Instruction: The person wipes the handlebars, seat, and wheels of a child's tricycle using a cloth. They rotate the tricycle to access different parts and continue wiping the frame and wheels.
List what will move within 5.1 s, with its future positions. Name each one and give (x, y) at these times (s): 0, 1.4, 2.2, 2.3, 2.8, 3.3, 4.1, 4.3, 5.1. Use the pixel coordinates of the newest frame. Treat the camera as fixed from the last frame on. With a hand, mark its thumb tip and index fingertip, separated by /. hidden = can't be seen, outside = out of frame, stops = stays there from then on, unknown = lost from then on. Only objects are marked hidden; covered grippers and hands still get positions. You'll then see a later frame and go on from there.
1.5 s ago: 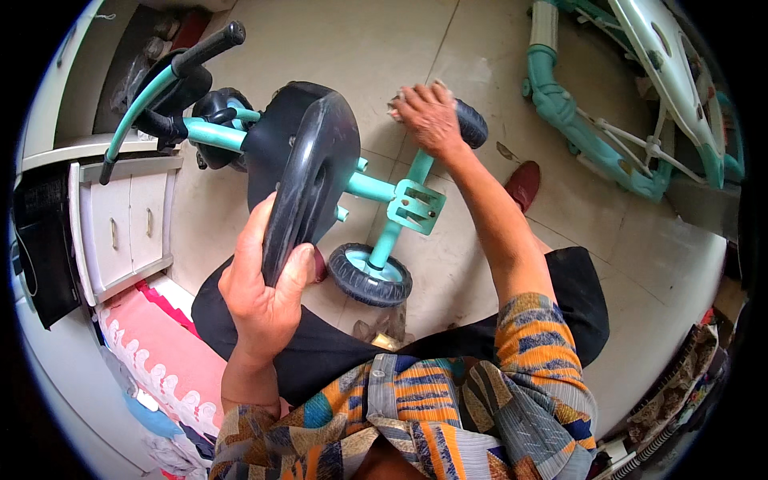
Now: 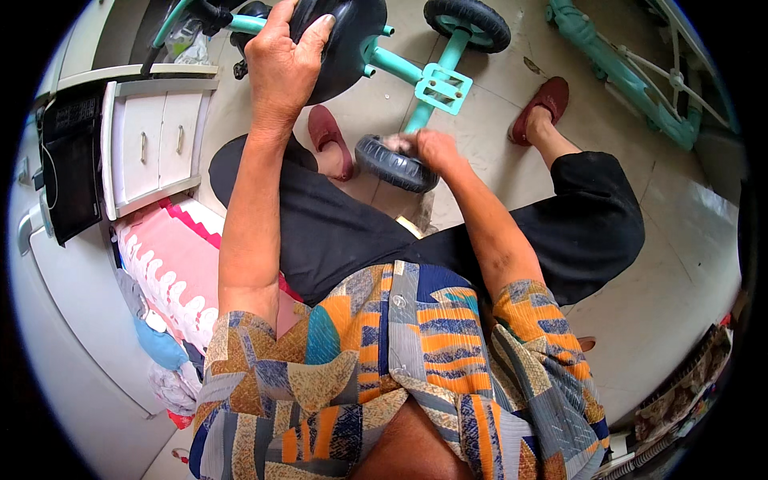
teal child's tricycle with black seat: (354, 50) (334, 41) (338, 29) (340, 28) (338, 26) (336, 25) (331, 23) (332, 20) (324, 26)
small patterned cloth: (400, 144) (437, 163) (387, 148) (397, 150) (446, 106) (432, 105) (392, 82) (397, 48) (468, 79)
left hand: (329, 19)/outside (316, 6)/outside (303, 6)/outside (298, 11)/outside (293, 24)/(269, 23) (295, 22)/(271, 25) (293, 28)/(268, 27) (296, 27)/(272, 26) (298, 25)/(275, 25)
right hand: (413, 144)/(403, 135) (438, 173)/(433, 164) (402, 164)/(395, 141) (408, 172)/(404, 152) (446, 112)/(443, 98) (432, 96)/(428, 91) (416, 90)/(414, 81) (418, 70)/(414, 57) (486, 92)/(479, 78)

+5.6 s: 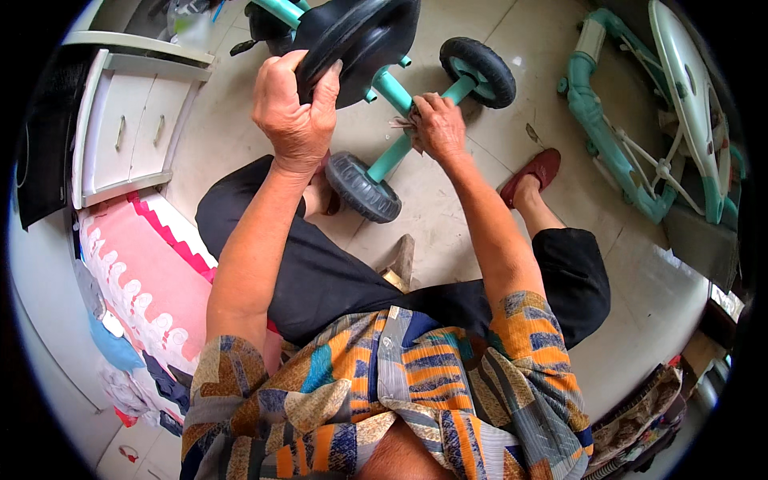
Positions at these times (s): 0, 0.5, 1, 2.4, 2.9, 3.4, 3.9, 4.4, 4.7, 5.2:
teal child's tricycle with black seat: (367, 66) (369, 67) (372, 67) (357, 60) (349, 51) (340, 10) (390, 49) stops
small patterned cloth: (409, 127) (442, 135) (402, 115) (478, 191) (458, 216) (460, 218) (461, 205) (470, 212) (479, 216) hidden
left hand: (337, 62)/(314, 55) (336, 61)/(311, 52) (338, 61)/(314, 55) (374, 182)/(336, 177) (355, 165)/(323, 165) (337, 152)/(304, 121) (439, 193)/(447, 185) (450, 185)/(454, 185) (468, 196)/(477, 196) (535, 334)/(565, 323)
right hand: (417, 121)/(417, 102) (458, 132)/(460, 128) (419, 112)/(425, 106) (502, 205)/(511, 196) (481, 225)/(487, 221) (478, 229)/(484, 223) (484, 221)/(494, 217) (500, 222)/(503, 220) (498, 223)/(502, 209) (486, 231)/(498, 216)

